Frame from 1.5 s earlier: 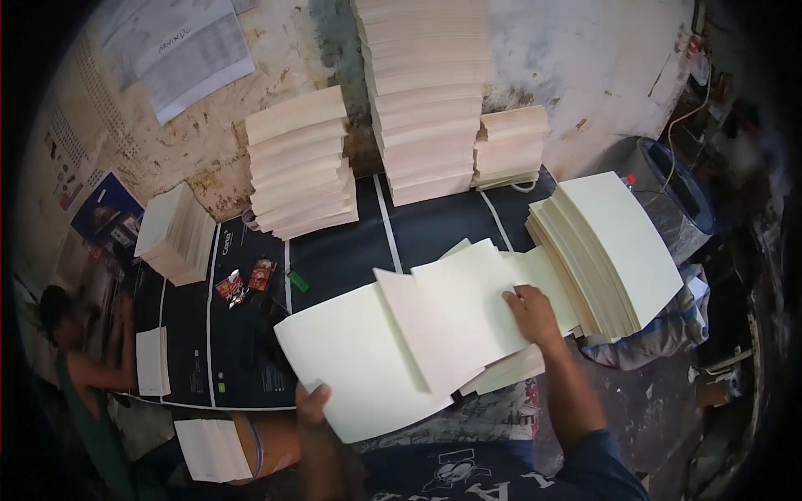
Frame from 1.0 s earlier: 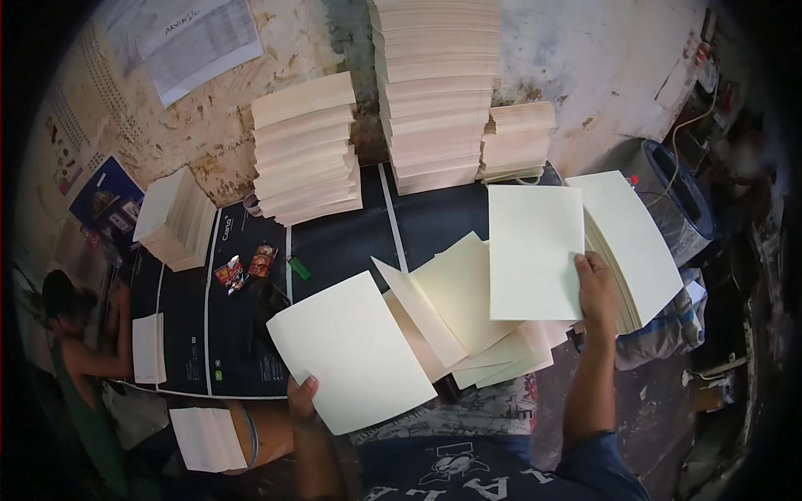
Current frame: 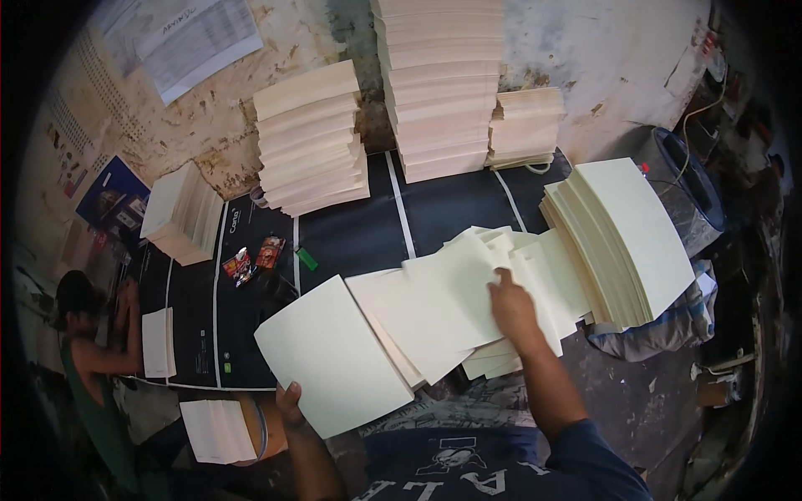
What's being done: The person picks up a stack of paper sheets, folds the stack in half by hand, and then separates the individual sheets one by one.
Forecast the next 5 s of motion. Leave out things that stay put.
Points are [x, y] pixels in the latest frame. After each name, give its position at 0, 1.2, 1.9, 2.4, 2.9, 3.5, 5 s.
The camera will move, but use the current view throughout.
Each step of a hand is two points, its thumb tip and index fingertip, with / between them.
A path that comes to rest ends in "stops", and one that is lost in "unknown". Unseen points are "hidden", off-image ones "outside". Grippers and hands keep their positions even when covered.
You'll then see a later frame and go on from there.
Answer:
stack of cream paper sheets: [333, 356] [377, 342] [380, 340] [370, 349] [367, 350] [360, 353] [400, 336]
left hand: [295, 383]/[307, 357] [343, 366]/[344, 342] [340, 370]/[345, 348] [335, 381]/[338, 349] [326, 378]/[330, 349] [318, 379]/[324, 350] [365, 359]/[368, 332]
right hand: [492, 285]/[500, 273] [418, 419]/[401, 387] [437, 329]/[447, 334] [470, 318]/[471, 314] [489, 300]/[491, 308] [525, 289]/[526, 291] [467, 312]/[473, 311]

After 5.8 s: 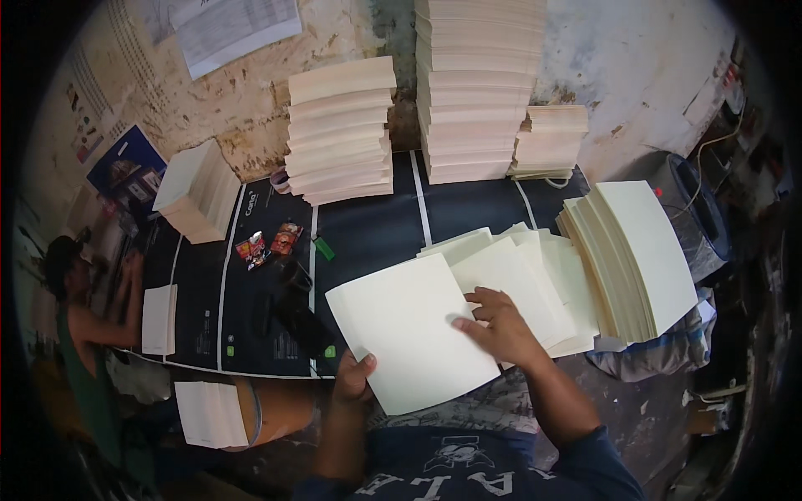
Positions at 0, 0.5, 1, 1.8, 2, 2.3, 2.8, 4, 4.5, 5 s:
stack of cream paper sheets: [411, 333] [384, 338] [393, 332] [390, 338] [389, 341] [391, 340] [399, 336] [369, 340] [387, 338] [389, 338]
left hand: [368, 356]/[375, 332] [353, 356]/[360, 332] [358, 356]/[364, 333] [356, 359]/[355, 336] [354, 359]/[354, 337] [352, 357]/[354, 336] [354, 350]/[362, 332] [335, 362]/[336, 334] [344, 357]/[345, 329] [345, 367]/[344, 338]
right hand: [471, 314]/[481, 312] [484, 297]/[496, 298] [479, 298]/[482, 292] [437, 313]/[445, 313] [436, 322]/[448, 312] [441, 317]/[446, 314] [435, 317]/[440, 314] [475, 305]/[487, 296] [528, 284]/[514, 261] unknown

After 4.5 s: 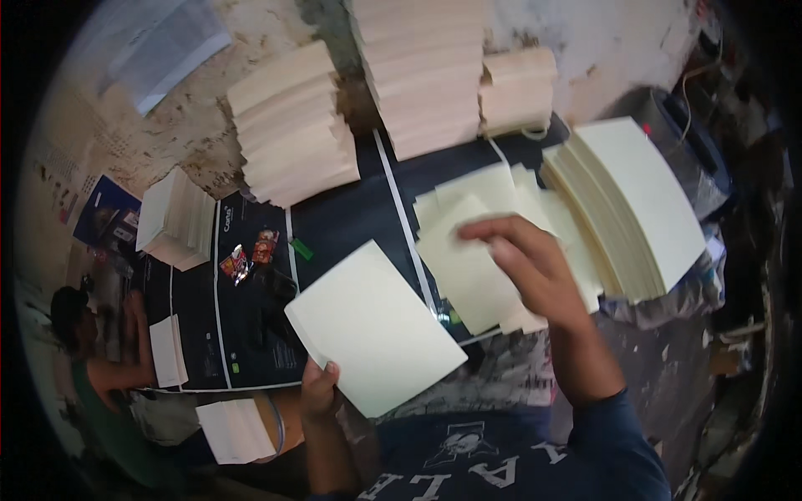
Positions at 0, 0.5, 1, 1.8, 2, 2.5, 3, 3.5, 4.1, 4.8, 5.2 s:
stack of cream paper sheets: [375, 328] [378, 327] [372, 339] [394, 323] [374, 332] [402, 314] [367, 327] [366, 326] [392, 321] [367, 327] [382, 323]
left hand: [332, 357]/[333, 326] [338, 365]/[335, 335] [328, 371]/[325, 337] [353, 354]/[341, 320] [338, 357]/[325, 322] [360, 345]/[346, 310] [328, 353]/[312, 318] [331, 352]/[314, 317] [348, 349]/[332, 314] [338, 349]/[320, 314] [341, 348]/[325, 312]

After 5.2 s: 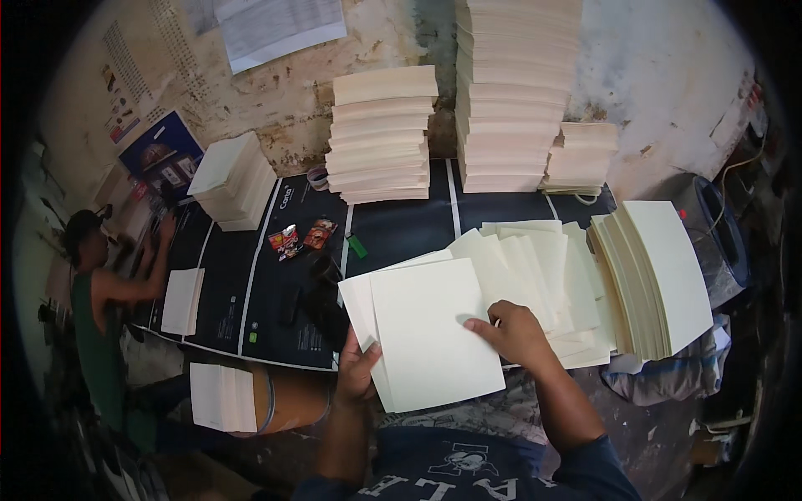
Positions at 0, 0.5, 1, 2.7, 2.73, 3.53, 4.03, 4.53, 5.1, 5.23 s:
stack of cream paper sheets: [424, 332] [429, 334] [434, 336] [413, 330] [411, 330] [415, 330] [408, 333] stops
left hand: [380, 345]/[371, 310] [388, 345]/[376, 311] [385, 339]/[379, 308] [371, 348]/[363, 314] [369, 348]/[361, 314] [373, 347]/[368, 315] [366, 350]/[362, 318] [367, 353]/[362, 319] [367, 356]/[361, 323] [362, 356]/[355, 323]
right hand: [469, 325]/[494, 327] [480, 318]/[496, 329] [478, 315]/[490, 326] [472, 315]/[468, 316] [478, 307]/[470, 310] [493, 316]/[490, 310] [510, 295]/[524, 286] [495, 308]/[511, 312] [458, 327]/[477, 324] [471, 317]/[489, 323]

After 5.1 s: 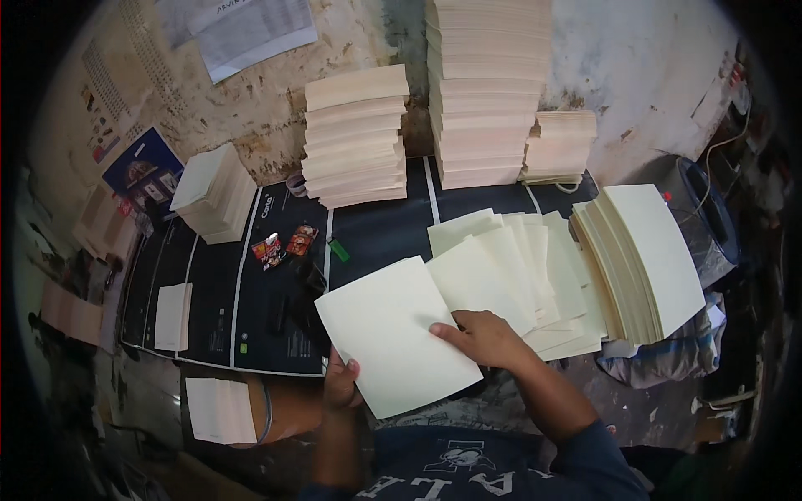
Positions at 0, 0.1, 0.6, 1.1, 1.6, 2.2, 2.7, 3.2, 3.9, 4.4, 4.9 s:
stack of cream paper sheets: [397, 336] [395, 336] [379, 340] [379, 338] [384, 334] [424, 318] [404, 326] [375, 333] [410, 325] [407, 330] [372, 337]
loose cream paper sheets: [516, 282] [516, 282] [503, 285] [526, 286] [527, 281] [585, 275] [555, 301] [481, 295] [517, 273] stops
left hand: [354, 361]/[347, 328] [349, 361]/[341, 329] [338, 361]/[331, 330] [338, 358]/[333, 328] [345, 353]/[339, 324] [385, 335]/[379, 307] [366, 345]/[360, 317] [338, 355]/[345, 328] [359, 348]/[356, 313] [353, 351]/[361, 315] [335, 350]/[338, 319]
right hand: [442, 326]/[462, 322] [454, 315]/[475, 320] [526, 271]/[522, 285] [669, 232]/[653, 229] [568, 274]/[572, 271] [624, 275]/[634, 245] [591, 296]/[599, 272] [463, 304]/[466, 278] [456, 315]/[464, 313] [446, 324]/[458, 333] [509, 288]/[515, 282]

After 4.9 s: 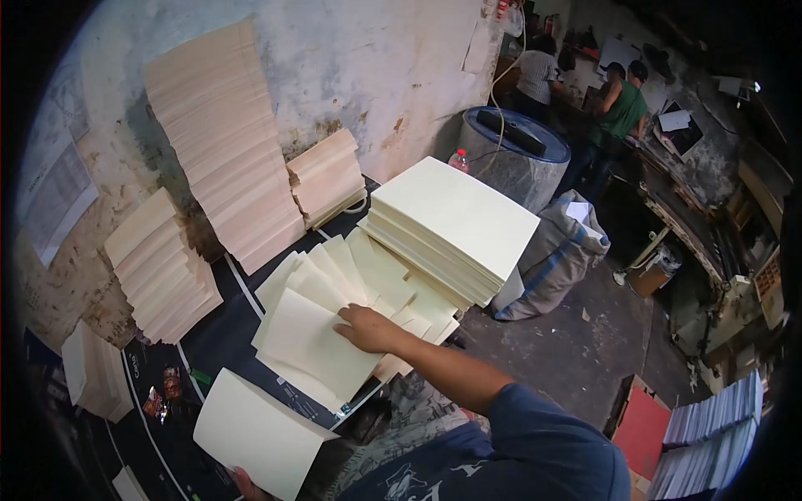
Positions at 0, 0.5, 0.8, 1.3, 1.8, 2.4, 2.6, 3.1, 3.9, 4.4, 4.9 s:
stack of cream paper sheets: [261, 435] [265, 422] [276, 415] [267, 430] [283, 403] [278, 398] [278, 401] [283, 405] [275, 412] [278, 404] [257, 429]
left hand: [240, 461]/[228, 434] [248, 455]/[235, 431] [259, 449]/[242, 429] [250, 459]/[235, 438] [247, 438]/[230, 417] [249, 428]/[252, 416] [243, 434]/[249, 418] [256, 427]/[256, 415] [242, 439]/[255, 422] [250, 433]/[271, 408] [231, 456]/[240, 427]
right hand: [337, 330]/[343, 320] [321, 368]/[306, 337] [312, 369]/[310, 353] [331, 346]/[330, 334] [292, 374]/[313, 378] [293, 383]/[306, 379] [297, 374]/[310, 370] [299, 375]/[315, 374] [308, 361]/[305, 343] [292, 382]/[299, 389] [326, 338]/[327, 329]

